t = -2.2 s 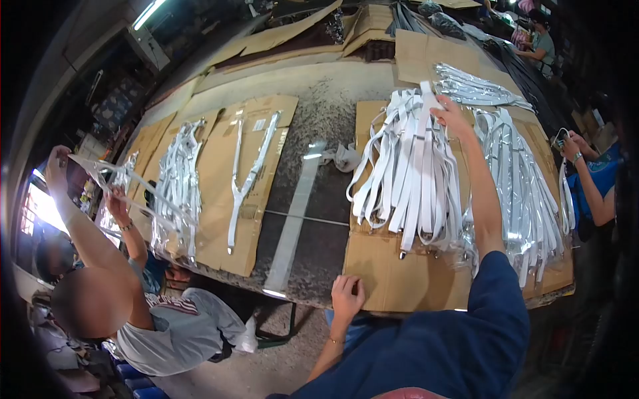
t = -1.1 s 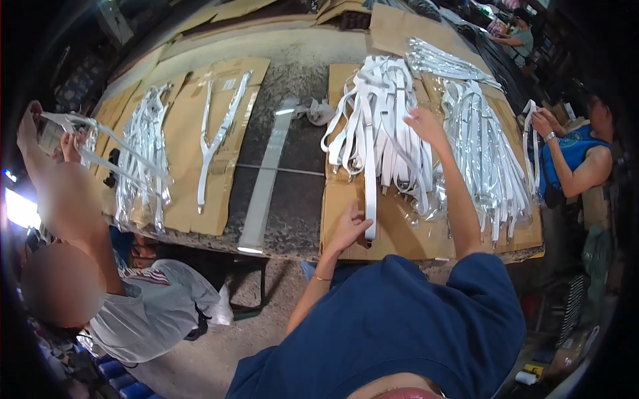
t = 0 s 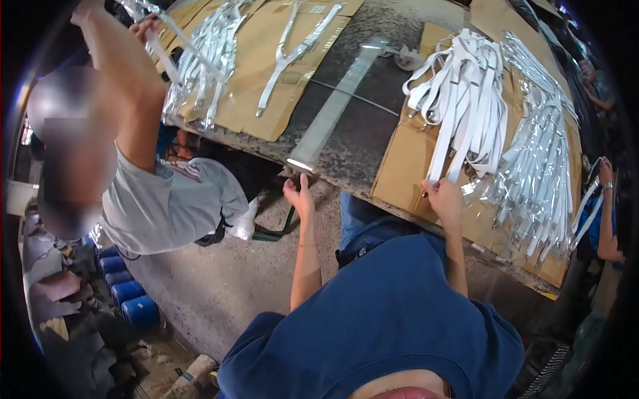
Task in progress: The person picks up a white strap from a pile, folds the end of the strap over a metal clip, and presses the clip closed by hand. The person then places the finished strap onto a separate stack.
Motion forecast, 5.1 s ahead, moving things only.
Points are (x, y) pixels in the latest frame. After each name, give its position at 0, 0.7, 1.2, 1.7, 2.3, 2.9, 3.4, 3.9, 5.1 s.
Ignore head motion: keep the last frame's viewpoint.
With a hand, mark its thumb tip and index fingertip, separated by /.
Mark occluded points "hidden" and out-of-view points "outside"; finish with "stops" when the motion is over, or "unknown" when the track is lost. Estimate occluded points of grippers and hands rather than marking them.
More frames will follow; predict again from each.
white Y-shaped suspender strap with metal clips: (452, 108) (447, 110) (447, 112) (454, 110) (460, 121) (452, 115) (454, 113) (453, 112) (453, 123)
long clear plastic sleeve: (334, 105) (324, 123) (275, 171) (409, 174) (422, 165) (410, 192) (410, 195) (412, 197) (412, 209)
left hand: (300, 174)/(294, 176) (295, 192)/(295, 192) (261, 231)/(258, 234) (414, 281)/(415, 281) (419, 182)/(416, 178) (417, 175)/(415, 175) (413, 171)/(411, 176) (415, 175)/(413, 175) (417, 181)/(416, 180)
right hand: (424, 182)/(436, 190) (421, 180)/(431, 192) (421, 184)/(434, 186) (425, 187)/(432, 188) (431, 186)/(428, 177) (421, 188)/(420, 178) (425, 180)/(425, 170) (421, 182)/(422, 174) (435, 173)/(429, 175)

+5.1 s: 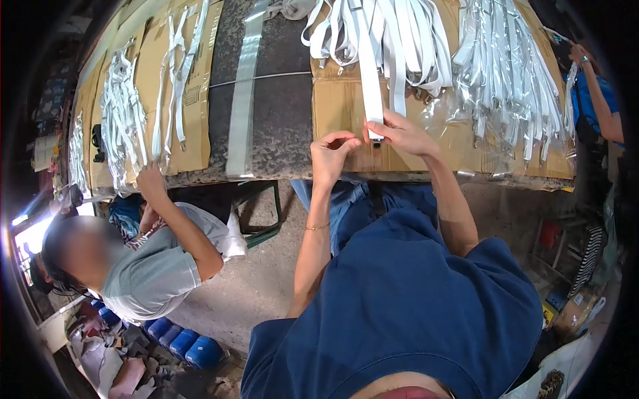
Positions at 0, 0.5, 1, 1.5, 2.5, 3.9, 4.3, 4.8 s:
white Y-shaped suspender strap with metal clips: (365, 55) (366, 53) (368, 52) (369, 50) (368, 51) (371, 41) stops
left hand: (357, 139)/(354, 138) (363, 150)/(353, 132) (363, 151)/(353, 135) (362, 149)/(354, 134) (361, 147)/(352, 134) (361, 133)/(360, 142) (360, 127)/(358, 129) (362, 139)/(364, 144)

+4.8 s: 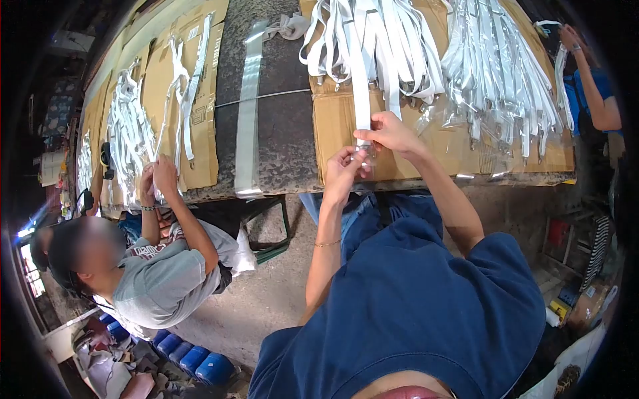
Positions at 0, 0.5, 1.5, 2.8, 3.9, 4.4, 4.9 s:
white Y-shaped suspender strap with metal clips: (358, 58) (358, 63) (341, 64) (334, 103) (360, 16) (368, 4) (363, 35)
long clear plastic sleeve: (366, 178) (366, 178) (362, 159) (356, 172) (352, 120) (342, 75) (352, 99)
left hand: (361, 150)/(364, 154) (363, 141)/(361, 137) (348, 108)/(352, 110) (345, 136)/(347, 134) outside outside (255, 210)/(259, 209)
right hand: (356, 134)/(360, 136) (359, 110)/(360, 118) (341, 57)/(332, 60) (333, 86)/(321, 91) (427, 128)/(422, 133) (398, 126)/(391, 127) (393, 113)/(388, 117)

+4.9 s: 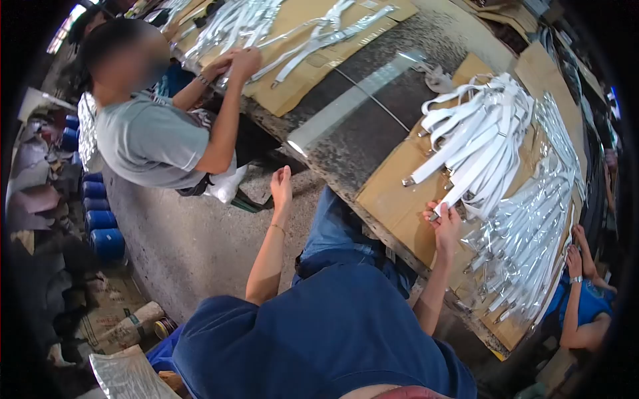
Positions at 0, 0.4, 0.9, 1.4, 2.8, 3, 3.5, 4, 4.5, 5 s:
white Y-shaped suspender strap with metal clips: (479, 140) (475, 143) (476, 141) (480, 145) (497, 143) (499, 143) (504, 147) (502, 152) (506, 159) (505, 163)
long clear plastic sleeve: (351, 100) (346, 106) (323, 123) (299, 171) (409, 224) (412, 227) (413, 230) stops
left hand: (287, 165)/(288, 167) (294, 169)/(296, 169) (270, 179)/(270, 178) (309, 268)/(313, 263) (438, 203)/(438, 202) (439, 206)/(438, 204) (441, 206)/(441, 203) (442, 201)/(442, 200) (443, 217)/(439, 215) (436, 221)/(434, 219)
right hand: (445, 202)/(438, 201) (445, 206)/(439, 204) (444, 206)/(439, 203) (446, 207)/(439, 203) (441, 213)/(448, 212) (441, 214)/(447, 214) (439, 215)/(447, 213) (444, 213)/(449, 215) (464, 218)/(459, 211) (455, 211)/(457, 205)

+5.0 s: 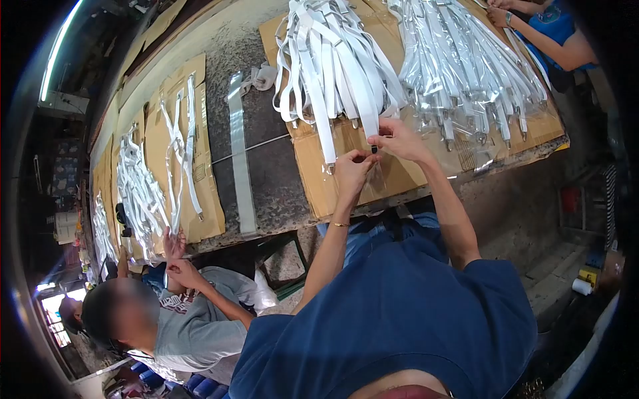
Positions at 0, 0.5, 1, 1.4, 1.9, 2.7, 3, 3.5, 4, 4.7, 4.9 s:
white Y-shaped suspender strap with metal clips: (347, 60) (349, 57) (347, 58) (346, 57) (349, 53) (348, 59) (346, 61) (347, 66) (342, 76) (345, 79) (347, 83)
long clear plastic sleeve: (326, 140) (326, 140) (326, 140) (326, 140) (326, 140) (326, 140) (326, 140) (326, 140) (326, 140) (322, 185) (324, 189)
long clear plastic sleeve: (377, 182) (377, 182) (377, 181) (377, 181) (374, 182) (375, 182) (375, 183) (375, 186) (378, 183) (365, 169) (367, 168)
left hand: (375, 158)/(372, 158) (374, 159)/(374, 158) (374, 157)/(374, 157) (373, 157)/(374, 156) (368, 160)/(364, 154) (373, 162)/(372, 155) (373, 163)/(371, 156) (367, 150)/(363, 141) (376, 150)/(367, 140) (361, 102)/(342, 94) (355, 93)/(341, 91)
right hand: (370, 139)/(367, 132) (370, 130)/(368, 124) (369, 140)/(365, 135) (368, 140)/(365, 134) (370, 125)/(369, 120) (369, 132)/(366, 129) (368, 138)/(364, 133) (368, 145)/(363, 141) (359, 104)/(356, 105) (350, 69)/(346, 75) (351, 62)/(347, 67)

